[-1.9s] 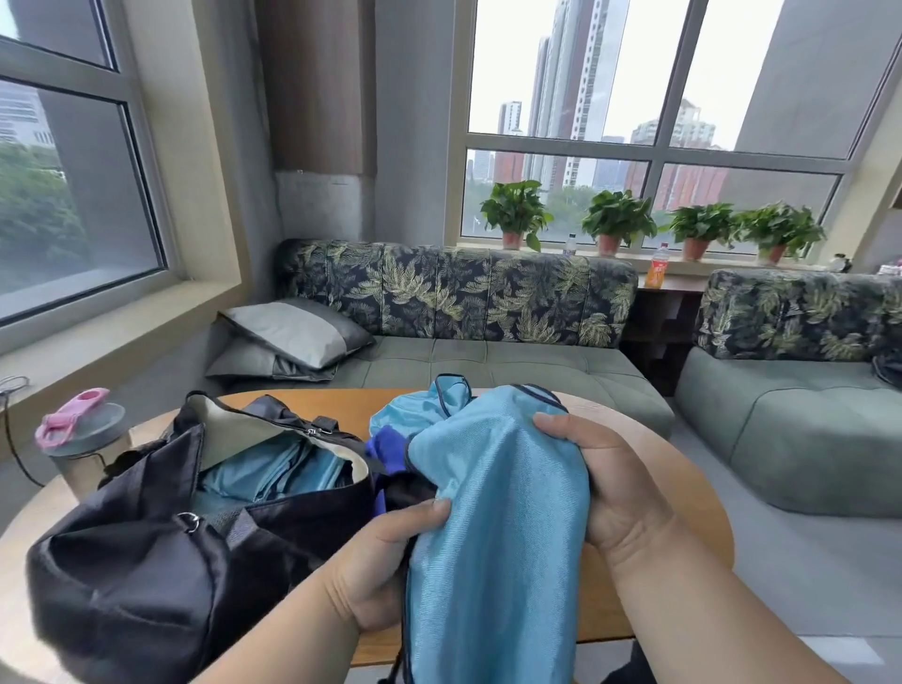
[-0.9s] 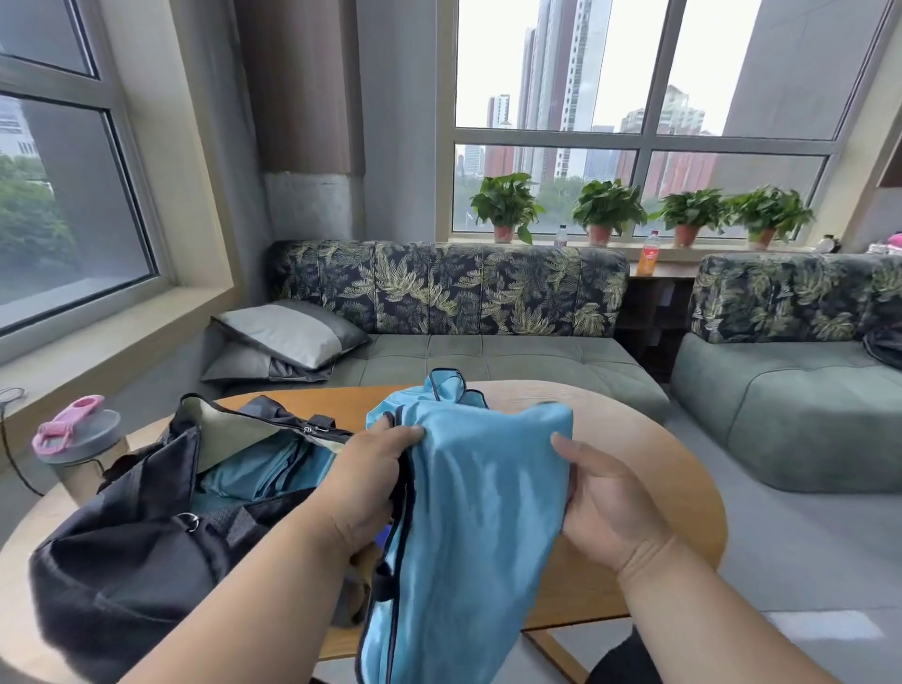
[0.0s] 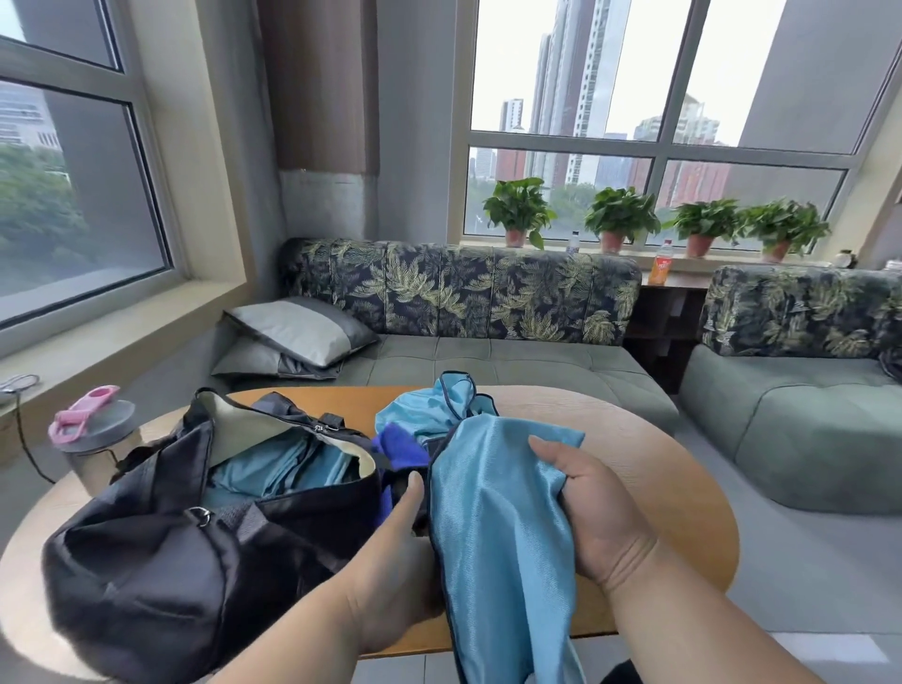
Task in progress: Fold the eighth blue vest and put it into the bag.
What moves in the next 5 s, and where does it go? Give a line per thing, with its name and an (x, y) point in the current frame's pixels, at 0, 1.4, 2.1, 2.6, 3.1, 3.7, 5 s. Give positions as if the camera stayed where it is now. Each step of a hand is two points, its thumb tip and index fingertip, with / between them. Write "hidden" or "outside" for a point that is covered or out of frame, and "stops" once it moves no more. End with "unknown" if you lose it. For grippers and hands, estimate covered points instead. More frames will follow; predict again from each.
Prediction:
light blue vest with black trim: (505, 543) (574, 492) (605, 514) (616, 543) (615, 568) (621, 560) (649, 546)
left hand: (417, 468)/(482, 541) (525, 378)/(524, 390) (532, 531)/(535, 539) (535, 571)/(546, 577) (534, 624)/(522, 626) (551, 637)/(563, 608) (582, 476)/(578, 455)
right hand: (524, 447)/(489, 450) (636, 367)/(626, 388) (681, 548)/(661, 524) (708, 587)/(687, 573) (716, 637)/(693, 621) (702, 596)/(703, 612) (712, 496)/(702, 507)

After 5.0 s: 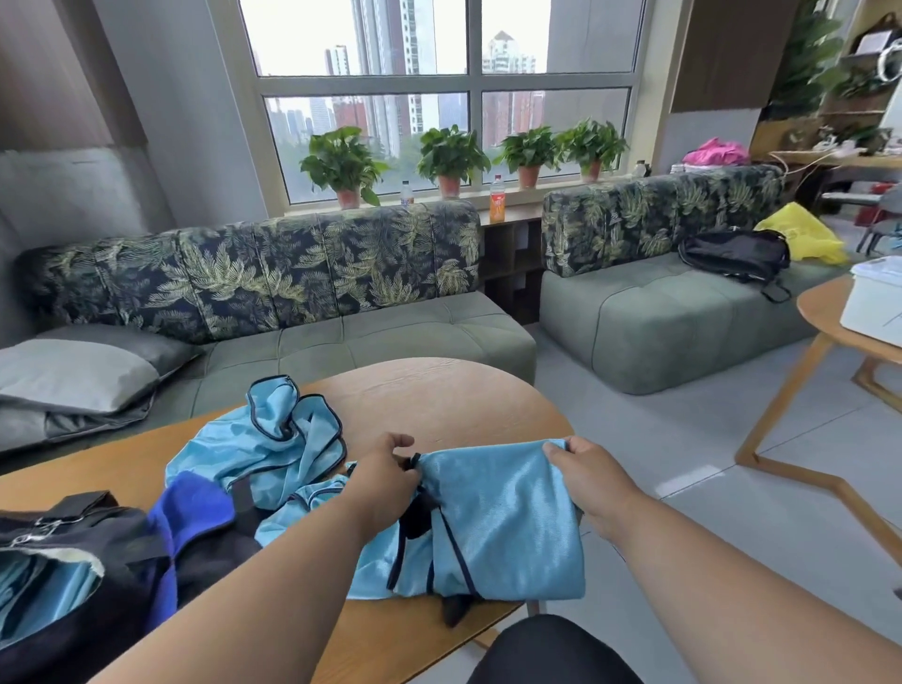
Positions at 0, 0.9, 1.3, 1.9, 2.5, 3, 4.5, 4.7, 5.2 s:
light blue vest with black trim: (496, 522) (487, 533) (500, 530) (506, 487) (491, 436) (463, 429) (376, 561) (372, 567) (380, 573)
light blue vest with black trim: (345, 536) (345, 536) (345, 536) (345, 536) (317, 526) (284, 487) (233, 517) stops
left hand: (417, 468)/(411, 443) (433, 573)/(438, 510) (467, 611)/(467, 589) (488, 574)/(461, 516) (417, 548)/(412, 507) (285, 508)/(306, 457) (285, 652)/(338, 605) (286, 660)/(326, 626) (300, 609)/(325, 605)
right hand: (546, 446)/(540, 459) (524, 539)/(568, 526) (534, 543)/(533, 528) (498, 427)/(501, 416) (492, 404)/(493, 389) (466, 378)/(468, 368) (410, 632)/(395, 570) (402, 650)/(385, 622) (453, 503)/(440, 474)

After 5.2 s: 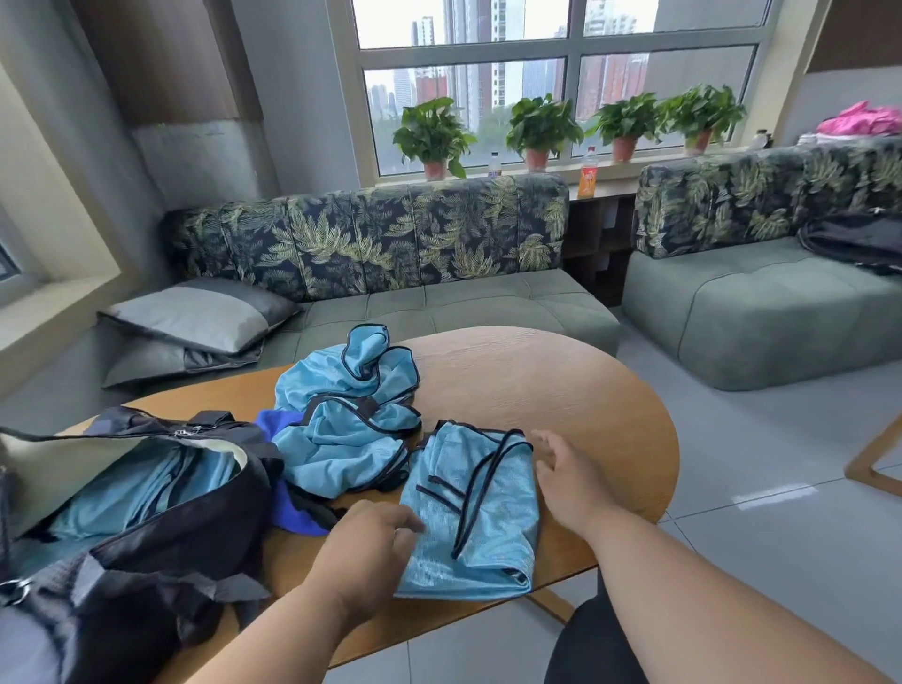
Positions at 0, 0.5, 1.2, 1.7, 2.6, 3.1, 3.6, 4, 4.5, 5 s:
light blue vest with black trim: (472, 511) (476, 508) (466, 518) (454, 527) (448, 527) (446, 532) (461, 525) (456, 528) (450, 540) (334, 560)
left hand: (405, 526)/(424, 529) (481, 539)/(462, 558) (450, 564)/(430, 563) (433, 559)/(427, 513) (430, 596)/(431, 549) (428, 625)/(431, 589) (414, 498)/(422, 502) (414, 494)/(388, 502) (419, 510)/(414, 505) (301, 516)/(290, 496)
right hand: (541, 461)/(529, 433) (529, 443)/(517, 444) (506, 432)/(491, 434) (479, 457)/(470, 440) (471, 627)/(448, 556) (468, 571)/(456, 560) (501, 482)/(486, 505) (484, 500)/(491, 478) (482, 529)/(483, 519) (357, 561)/(340, 525)

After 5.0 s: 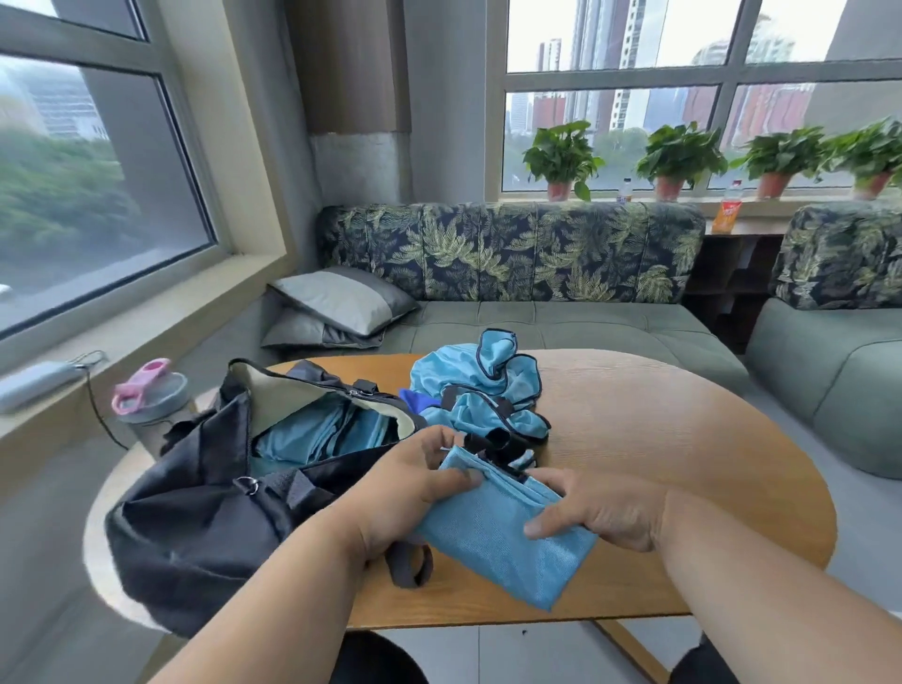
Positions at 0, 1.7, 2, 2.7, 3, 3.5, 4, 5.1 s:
light blue vest with black trim: (500, 525) (356, 446) (358, 447) (362, 449) (356, 438) (367, 444) (361, 437) (355, 442)
black duffel bag: (254, 487) (254, 487) (254, 487) (254, 487) (292, 477) (301, 491) (290, 482) (291, 488)
left hand: (482, 479)/(469, 461) (326, 449)/(329, 451) unknown
right hand: (521, 530)/(497, 498) (351, 426)/(349, 429) unknown

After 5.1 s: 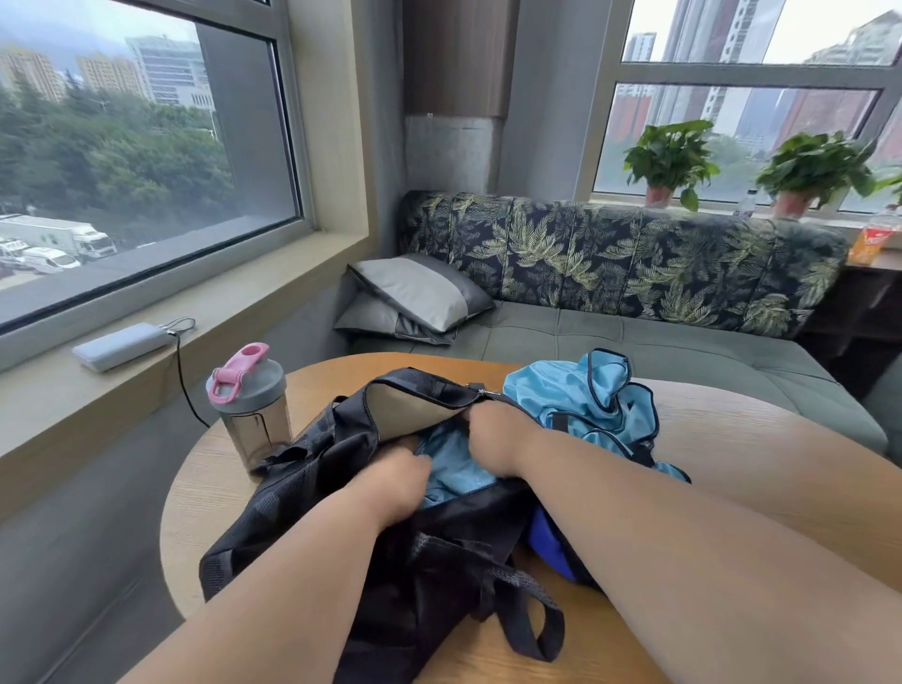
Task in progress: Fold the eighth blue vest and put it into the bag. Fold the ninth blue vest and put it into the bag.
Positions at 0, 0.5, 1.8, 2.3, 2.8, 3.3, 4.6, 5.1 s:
light blue vest with black trim: (451, 465) (417, 449) stops
light blue vest with black trim: (620, 448) (620, 448) (672, 543) (697, 594) (715, 641) (718, 651) (753, 675) (745, 681)
black duffel bag: (388, 515) (407, 529) stops
left hand: (416, 458)/(413, 464) (520, 460)/(524, 443) (642, 470)/(664, 461) (631, 492)/(636, 489) (655, 509)/(675, 514) (674, 564)/(685, 542) (718, 574)/(731, 520) (709, 562)/(690, 539)
right hand: (479, 434)/(474, 438) (674, 490)/(653, 479) (722, 585)/(707, 562) (881, 582)/(866, 574) (794, 610)/(788, 564) (762, 612)/(747, 576) (814, 630)/(792, 520) (777, 604)/(770, 586)

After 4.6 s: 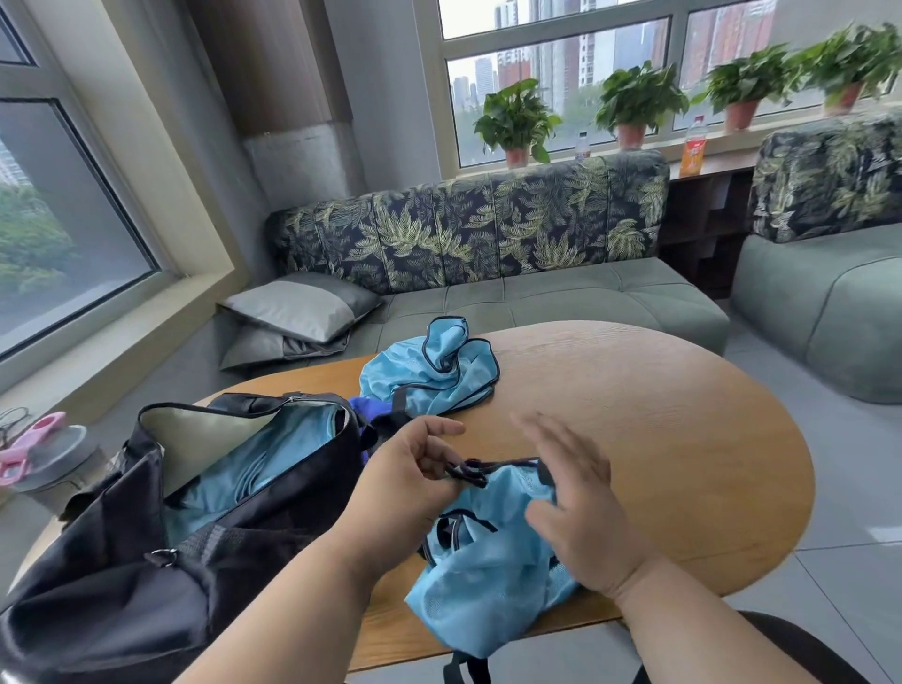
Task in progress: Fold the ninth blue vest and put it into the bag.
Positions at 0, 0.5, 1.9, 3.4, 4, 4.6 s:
light blue vest with black trim: (490, 557) (494, 564) (514, 538) (438, 476) (490, 377) (517, 459)
left hand: (463, 485)/(462, 437) (448, 478)/(458, 464) (454, 534)/(453, 525) (418, 397)/(430, 383) (342, 194)/(340, 157) (344, 193)/(360, 178)
right hand: (530, 504)/(505, 421) (516, 493)/(497, 481) (556, 428)/(544, 446) (464, 514)/(468, 485) (628, 229)/(610, 224) (521, 386)/(541, 397)

